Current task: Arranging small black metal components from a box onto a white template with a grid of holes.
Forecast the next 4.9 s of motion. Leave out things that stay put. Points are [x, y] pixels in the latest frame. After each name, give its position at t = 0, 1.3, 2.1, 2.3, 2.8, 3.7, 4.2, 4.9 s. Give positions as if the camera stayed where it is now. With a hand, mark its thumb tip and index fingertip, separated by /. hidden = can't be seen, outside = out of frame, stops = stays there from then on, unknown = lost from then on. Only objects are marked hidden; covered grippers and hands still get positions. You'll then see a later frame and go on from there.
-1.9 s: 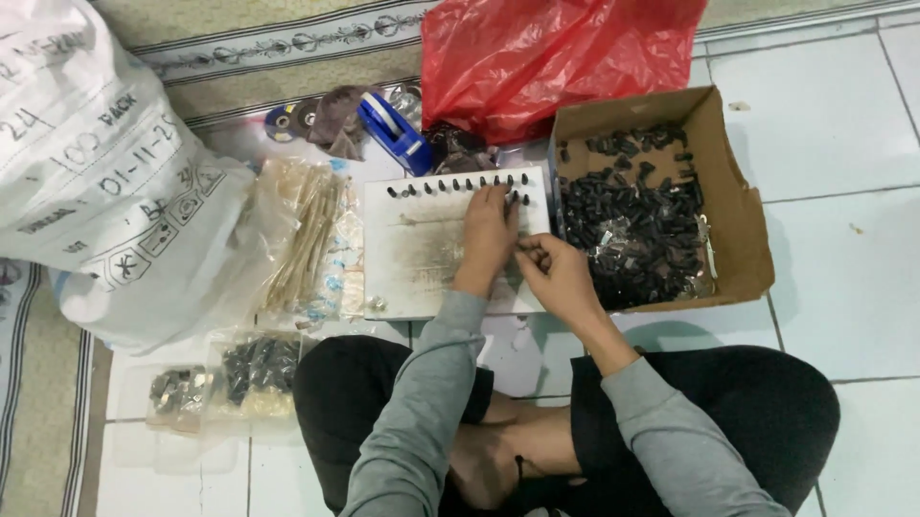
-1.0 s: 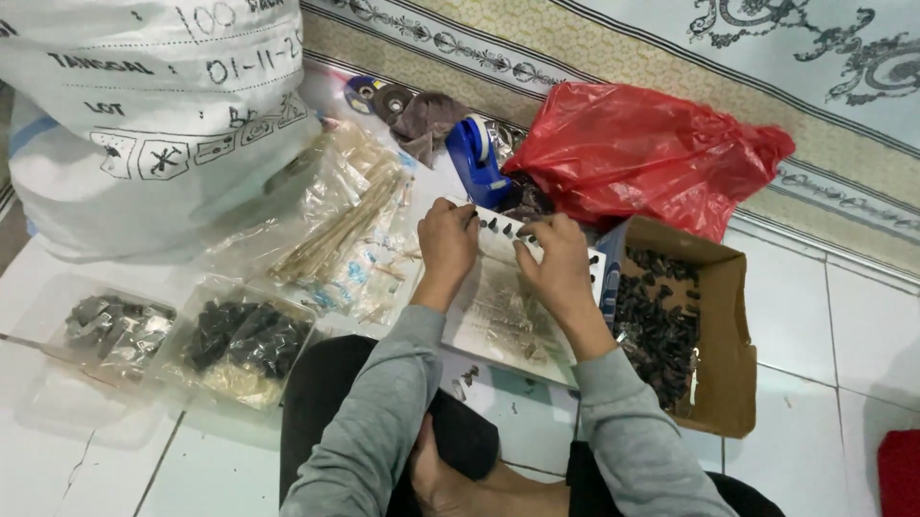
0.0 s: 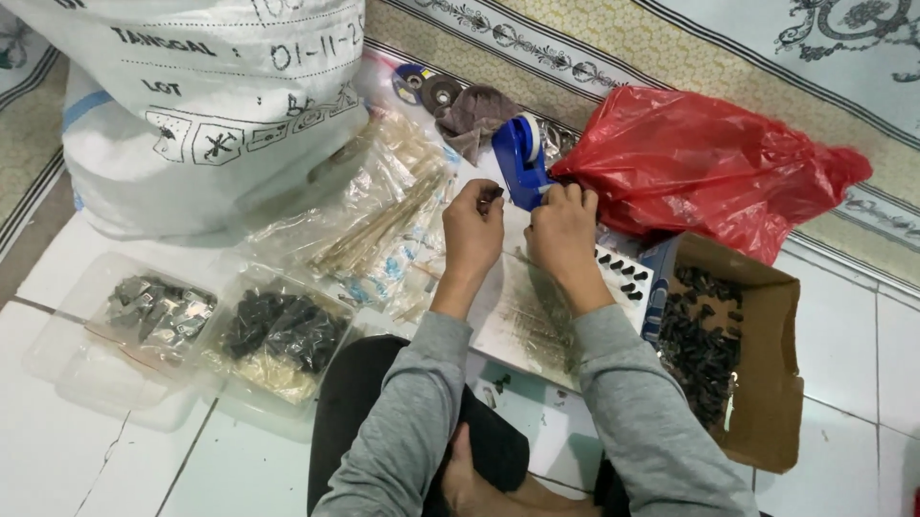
small black metal component: [489, 197] [525, 190] [534, 197] [536, 198] [529, 195] [519, 224] [523, 223] [530, 221]
left hand: [500, 203]/[498, 187] [519, 197]/[525, 184] [525, 204]/[534, 191] [527, 205]/[537, 192] [521, 199]/[524, 189] [510, 232]/[517, 226] [507, 234]/[507, 225] [634, 429]/[655, 409]
right hand: [534, 228]/[540, 225] [547, 189]/[543, 191] [541, 202]/[541, 200] [543, 206]/[543, 205] [534, 211]/[534, 194] [529, 230]/[530, 222] [539, 237]/[544, 220] [636, 418]/[630, 405]

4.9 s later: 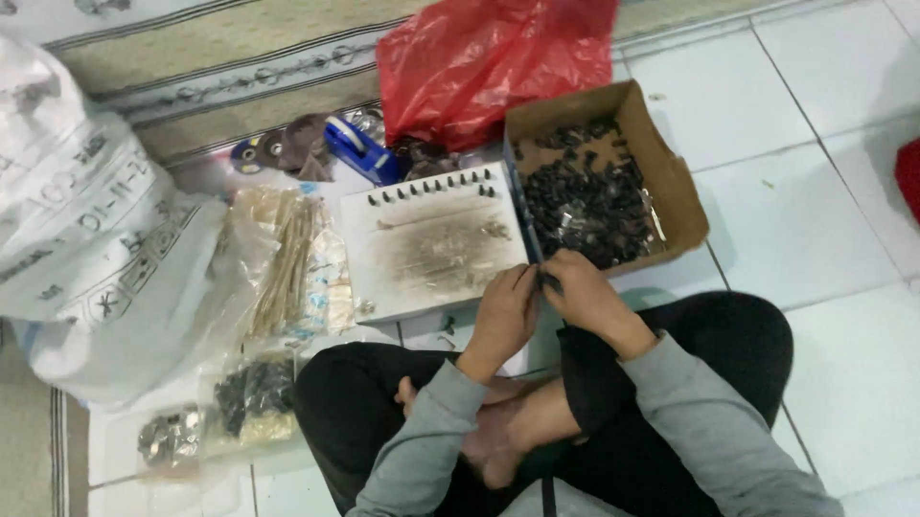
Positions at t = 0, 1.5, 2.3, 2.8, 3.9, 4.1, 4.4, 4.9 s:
left hand: [534, 293]/[538, 266] [597, 215]/[605, 207] [616, 215]/[614, 203] [600, 235]/[603, 229] [454, 264]/[460, 257] [455, 263]/[457, 256] [458, 258]/[459, 250] [465, 263]/[469, 252]
right hand: [545, 282]/[539, 275] [625, 208]/[620, 210] [629, 210]/[622, 215] [605, 230]/[612, 237] [491, 246]/[487, 250] [479, 250]/[476, 255] [475, 252]/[471, 258] [478, 259]/[475, 265]

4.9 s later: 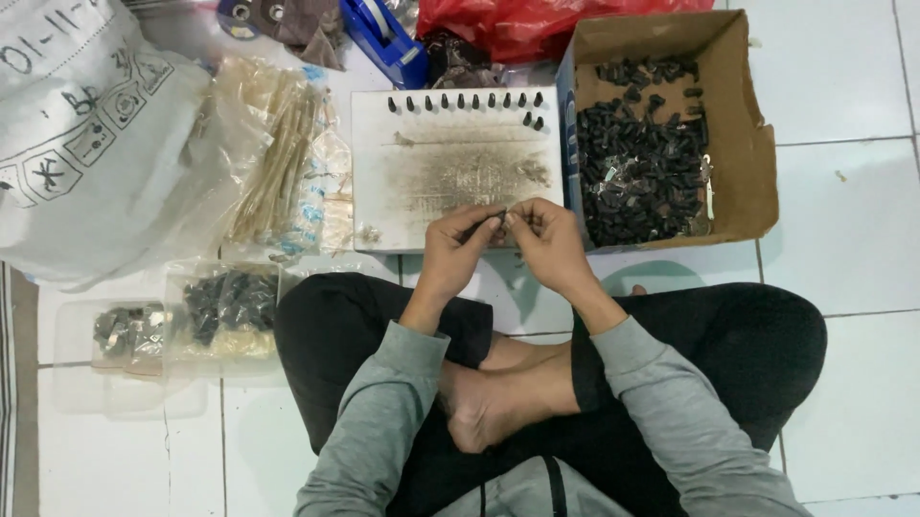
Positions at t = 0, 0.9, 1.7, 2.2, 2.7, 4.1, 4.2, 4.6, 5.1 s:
small black metal component: [502, 215] [496, 207] [513, 119] [512, 114] [513, 122] stops
left hand: [497, 220]/[503, 208] [493, 215]/[496, 200] [515, 127]/[514, 112] [515, 121]/[512, 106] [516, 132]/[508, 108] [647, 188]/[648, 183] [644, 188]/[649, 181] [652, 191]/[659, 187] [657, 174]/[652, 169]
right hand: [512, 217]/[506, 224] [511, 207]/[510, 209] [538, 123]/[552, 122] [539, 122]/[552, 119] [537, 133]/[556, 119] [682, 192]/[673, 184] [681, 190]/[673, 184] [675, 191]/[669, 187] [669, 176]/[667, 177]

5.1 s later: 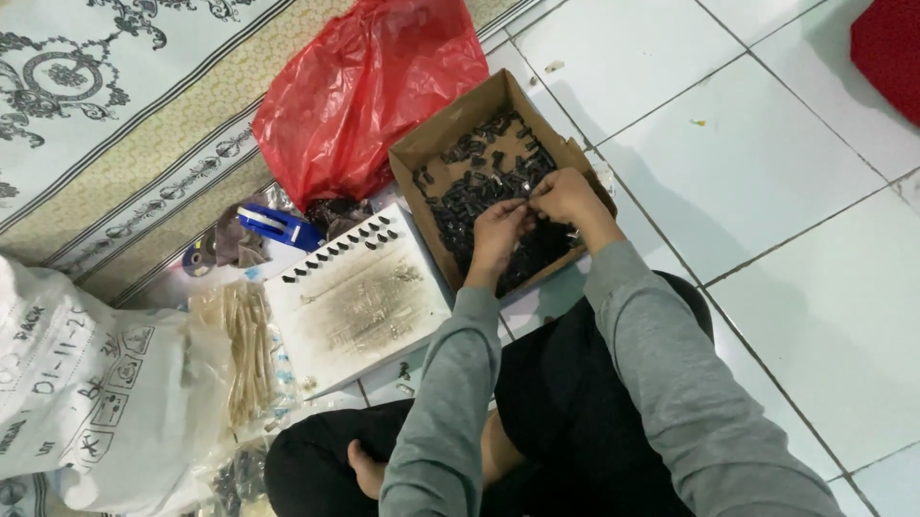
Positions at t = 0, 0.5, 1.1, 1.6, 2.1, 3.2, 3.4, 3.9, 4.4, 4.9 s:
left hand: [522, 207]/[523, 203] [521, 206]/[522, 207] [519, 203]/[523, 201] [512, 207]/[516, 206] [510, 204]/[513, 199] [511, 195]/[517, 193] [514, 190]/[519, 198] [528, 204]/[528, 201] [525, 239]/[527, 225] [376, 326]/[383, 314]
right hand: [532, 204]/[537, 202] [539, 197]/[546, 199] [532, 191]/[543, 186] [522, 197]/[528, 194] [521, 196]/[526, 194] [529, 186]/[531, 186] [532, 186]/[532, 184] [551, 177]/[553, 183] [556, 192]/[555, 198] [492, 240]/[494, 228]

